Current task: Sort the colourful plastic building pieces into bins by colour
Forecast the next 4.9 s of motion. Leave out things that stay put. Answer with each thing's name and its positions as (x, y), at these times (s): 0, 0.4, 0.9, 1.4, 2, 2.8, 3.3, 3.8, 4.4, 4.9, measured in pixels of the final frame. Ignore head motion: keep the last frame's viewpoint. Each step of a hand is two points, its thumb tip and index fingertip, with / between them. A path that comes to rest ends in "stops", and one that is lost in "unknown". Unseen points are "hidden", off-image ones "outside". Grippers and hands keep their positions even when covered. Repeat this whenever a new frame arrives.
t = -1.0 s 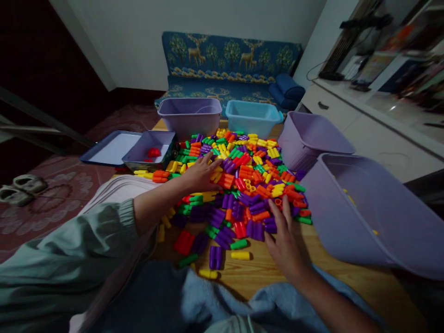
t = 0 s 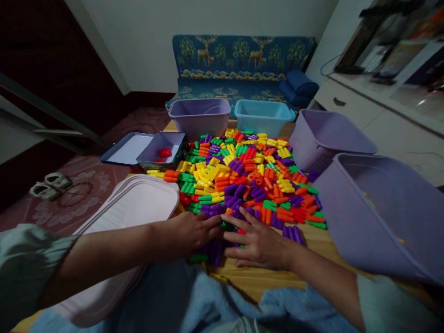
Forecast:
pile of colourful plastic building pieces: (239, 183) (243, 177) (245, 182) (245, 183) (248, 180) (247, 175) (244, 172) (242, 167) (242, 172) (243, 172)
left hand: (200, 244)/(220, 231) (218, 199)/(234, 183) (218, 190)/(226, 179) (220, 189)/(226, 181) (213, 182)/(226, 178) (245, 175)/(244, 158) (238, 165)/(238, 154) (246, 166)/(247, 165) (248, 173)/(254, 163) (247, 175)/(249, 168)
right hand: (237, 266)/(227, 255) (238, 208)/(234, 202) (225, 301)/(211, 288) (211, 262)/(205, 260) (223, 212)/(214, 206) (257, 159)/(258, 156) (248, 167)/(245, 153) (259, 171)/(258, 165) (255, 173)/(250, 168) (260, 171)/(257, 170)

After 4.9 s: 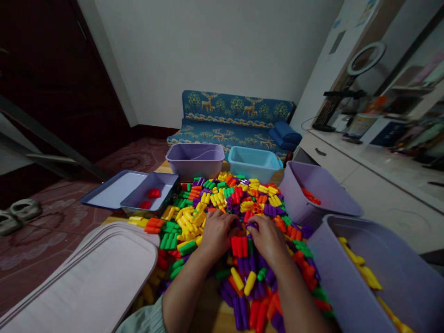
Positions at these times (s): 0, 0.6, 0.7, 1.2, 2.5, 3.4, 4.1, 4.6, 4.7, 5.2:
handful of purple building pieces: hidden (246, 227) (246, 227) (247, 229) hidden (230, 221) (234, 229) (235, 226) (236, 225) (240, 217)
handful of purple building pieces: hidden hidden hidden hidden (218, 218) (213, 216) hidden hidden hidden (209, 210)
left hand: (237, 230)/(239, 221) (235, 228)/(243, 222) (233, 230)/(245, 224) (216, 230)/(228, 236) (235, 221)/(230, 218) (231, 217)/(226, 216) (214, 264)/(211, 252) (222, 259)/(218, 252) (222, 258)/(217, 253) (223, 212)/(220, 205)
right hand: (251, 225)/(248, 223) (246, 229)/(244, 224) (246, 231)/(245, 226) (246, 234)/(244, 228) (237, 217)/(238, 213) (227, 223)/(230, 208) (229, 226)/(229, 222) (230, 226)/(230, 218) (231, 226)/(231, 217) (234, 219)/(236, 210)

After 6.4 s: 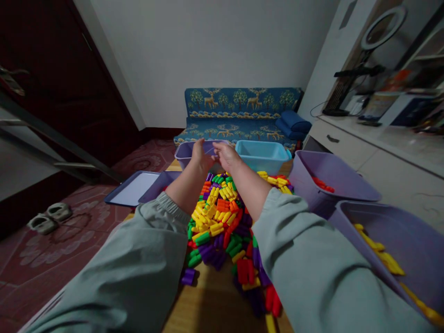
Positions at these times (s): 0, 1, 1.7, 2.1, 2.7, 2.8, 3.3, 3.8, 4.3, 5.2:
handful of yellow building pieces: hidden hidden (233, 211) (232, 213) (246, 205) (241, 209) (242, 209) (241, 208) (248, 206) (245, 207)
left hand: (205, 139)/(211, 140) (230, 211)/(242, 200) (227, 228)/(224, 217) (226, 220)/(228, 205) (232, 203)/(235, 199) (231, 205)/(236, 200) (233, 208)/(242, 195) (236, 207)/(242, 193) (233, 203)/(236, 194) (239, 209)/(242, 199)
right hand: (211, 144)/(214, 144) (249, 214)/(241, 195) (238, 219)/(236, 206) (238, 217)/(240, 220) (246, 210)/(246, 210) (242, 215)/(242, 212) (240, 213)/(240, 201) (237, 215)/(239, 206) (242, 208)/(244, 203) (240, 207)/(246, 203)

